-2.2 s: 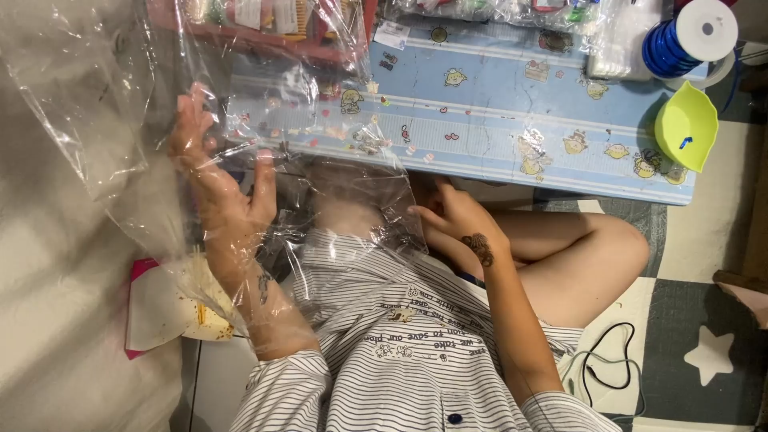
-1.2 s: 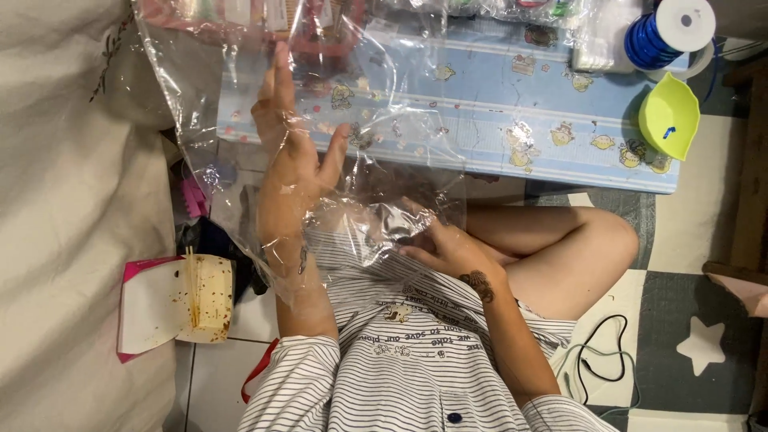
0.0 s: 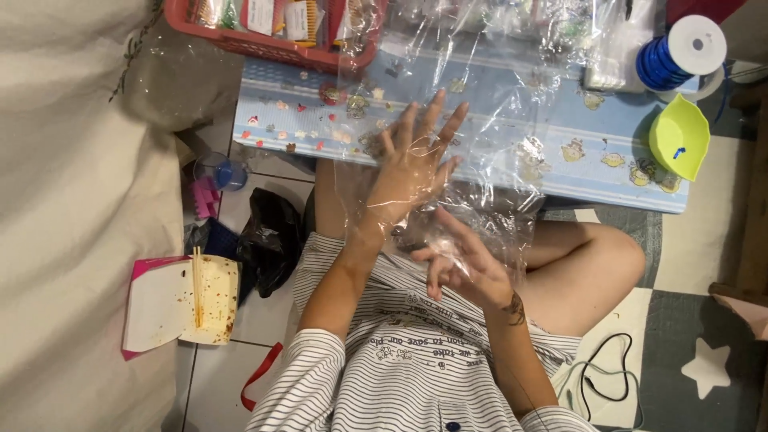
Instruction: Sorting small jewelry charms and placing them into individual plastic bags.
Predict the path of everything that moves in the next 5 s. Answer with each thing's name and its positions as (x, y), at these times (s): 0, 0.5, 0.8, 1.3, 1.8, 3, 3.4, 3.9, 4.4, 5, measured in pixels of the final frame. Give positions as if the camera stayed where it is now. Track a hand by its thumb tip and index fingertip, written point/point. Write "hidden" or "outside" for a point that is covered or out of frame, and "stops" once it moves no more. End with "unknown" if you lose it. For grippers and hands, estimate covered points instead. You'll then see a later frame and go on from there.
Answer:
right hand: (465, 272)/(440, 212) (464, 223)/(455, 179) (466, 227)/(459, 185) (469, 235)/(453, 200) (419, 310)/(423, 220) (416, 237)/(413, 235) (423, 243)/(425, 243) (423, 245)/(424, 240) (429, 250)/(426, 246) (440, 250)/(432, 250)

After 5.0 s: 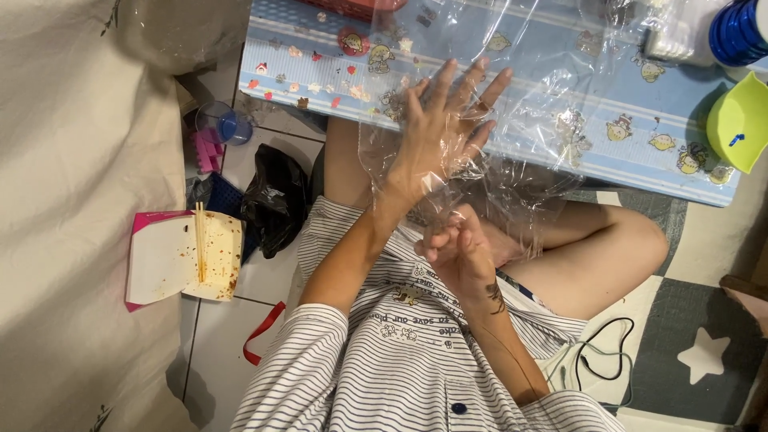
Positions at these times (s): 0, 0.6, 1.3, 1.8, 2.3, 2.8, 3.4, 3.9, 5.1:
large clear plastic bag: (480, 106) (482, 105) (510, 67) (478, 74) (475, 77) (469, 83) (464, 79) (460, 74) (472, 71)
left hand: (498, 123)/(502, 75) (498, 121)/(504, 73) (460, 84)/(480, 45) (414, 57)/(450, 17) (412, 47)/(439, 15) (410, 53)/(439, 21) (397, 48)/(427, 6) (421, 87)/(465, 56) (378, 88)/(419, 44)
right hand: (462, 232)/(452, 230) (458, 239)/(452, 232) (438, 264)/(451, 208) (404, 326)/(385, 293) (468, 354)/(442, 328) (568, 220)/(598, 178) (554, 192)/(588, 161) (548, 187)/(595, 150) (560, 186)/(592, 152)

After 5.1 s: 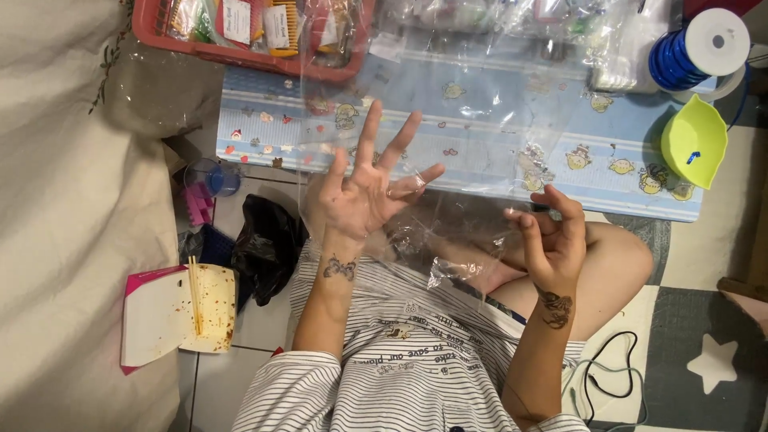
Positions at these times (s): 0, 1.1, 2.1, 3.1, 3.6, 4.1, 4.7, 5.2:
large clear plastic bag: (426, 126) (431, 121) (431, 126) (441, 101) (440, 92) (447, 111) stops
left hand: (340, 150)/(375, 107) (308, 132)/(355, 90) (324, 127)/(344, 86) (377, 105)/(406, 68) (388, 97)/(422, 61) (402, 103)/(439, 73) (411, 108)/(440, 78) (441, 150)/(464, 126)
right hand: (528, 219)/(552, 186) (535, 222)/(557, 190) (541, 222)/(564, 184) (547, 160)/(579, 109) (557, 150)/(584, 105) (557, 148)/(581, 108) (560, 148)/(583, 112) (563, 146)/(590, 111)

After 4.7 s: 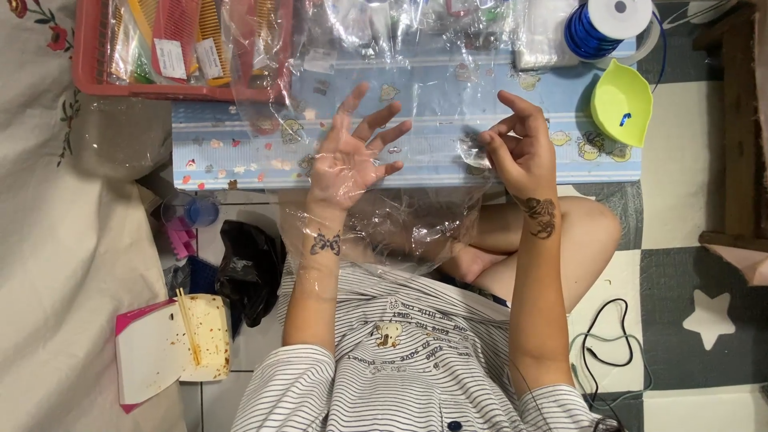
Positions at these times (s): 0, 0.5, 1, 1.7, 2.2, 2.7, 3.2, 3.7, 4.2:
large clear plastic bag: (378, 118) (379, 120) (390, 117) (395, 120) (398, 124) (395, 122) (404, 116) stops
left hand: (338, 118)/(366, 86) (377, 152)/(393, 127) (424, 181)/(425, 152) (424, 175)/(432, 149) (437, 169)/(439, 153) (427, 164)/(439, 157) (439, 162)/(439, 149) (433, 169)/(458, 144) (429, 167)/(433, 162)
right hand: (488, 134)/(503, 97) (492, 131)/(509, 95) (496, 132)/(511, 97) (493, 135)/(507, 101) (494, 139)/(497, 107) (551, 190)/(539, 172) (422, 263)/(431, 247) (423, 248)/(434, 233) (414, 247)/(425, 243)

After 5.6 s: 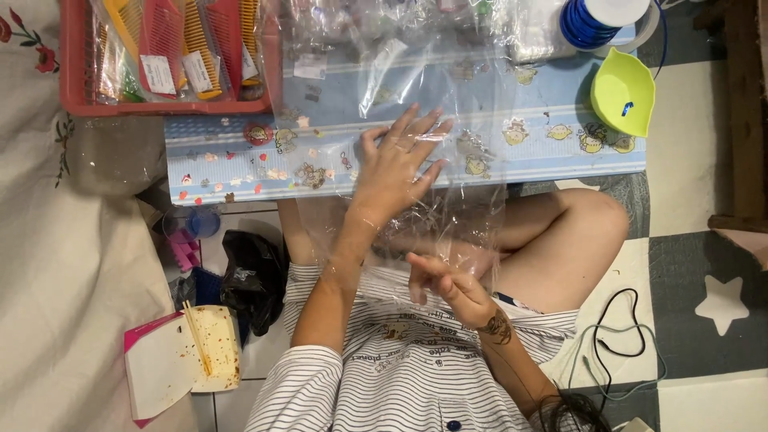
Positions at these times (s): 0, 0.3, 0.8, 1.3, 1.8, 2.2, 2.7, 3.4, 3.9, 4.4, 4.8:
left hand: (444, 162)/(453, 125) (443, 163)/(451, 126) (469, 169)/(475, 130) (469, 168)/(476, 131) (456, 162)/(467, 142) (456, 163)/(468, 147) (456, 168)/(467, 148) (441, 169)/(449, 171) (432, 173)/(439, 179) (435, 185)/(451, 183) (441, 186)/(444, 180)
right hand: (446, 283)/(412, 259) (432, 285)/(391, 258) (379, 285)/(337, 269) (441, 351)/(416, 336) (483, 253)/(476, 230) (469, 211)/(466, 187) (453, 195)/(461, 156) (450, 185)/(450, 163) stops

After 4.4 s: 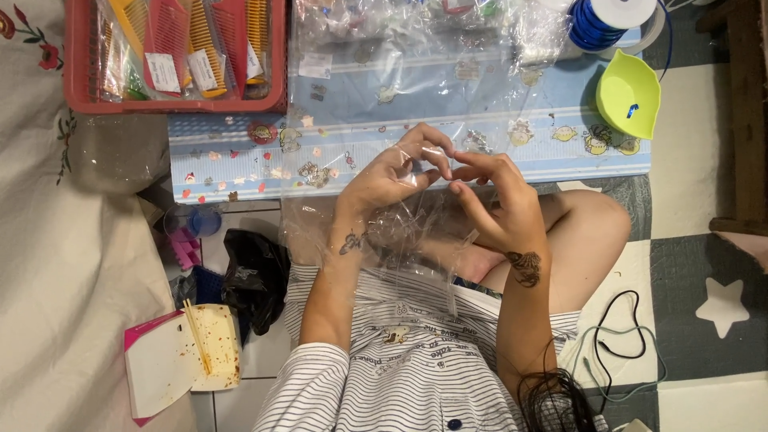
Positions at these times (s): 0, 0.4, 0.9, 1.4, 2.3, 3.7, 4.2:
right hand: (452, 188)/(456, 156) (451, 187)/(453, 156) (461, 186)/(464, 156) (462, 185)/(471, 154) (463, 183)/(483, 143) (455, 178)/(460, 156) (441, 184)/(442, 143)

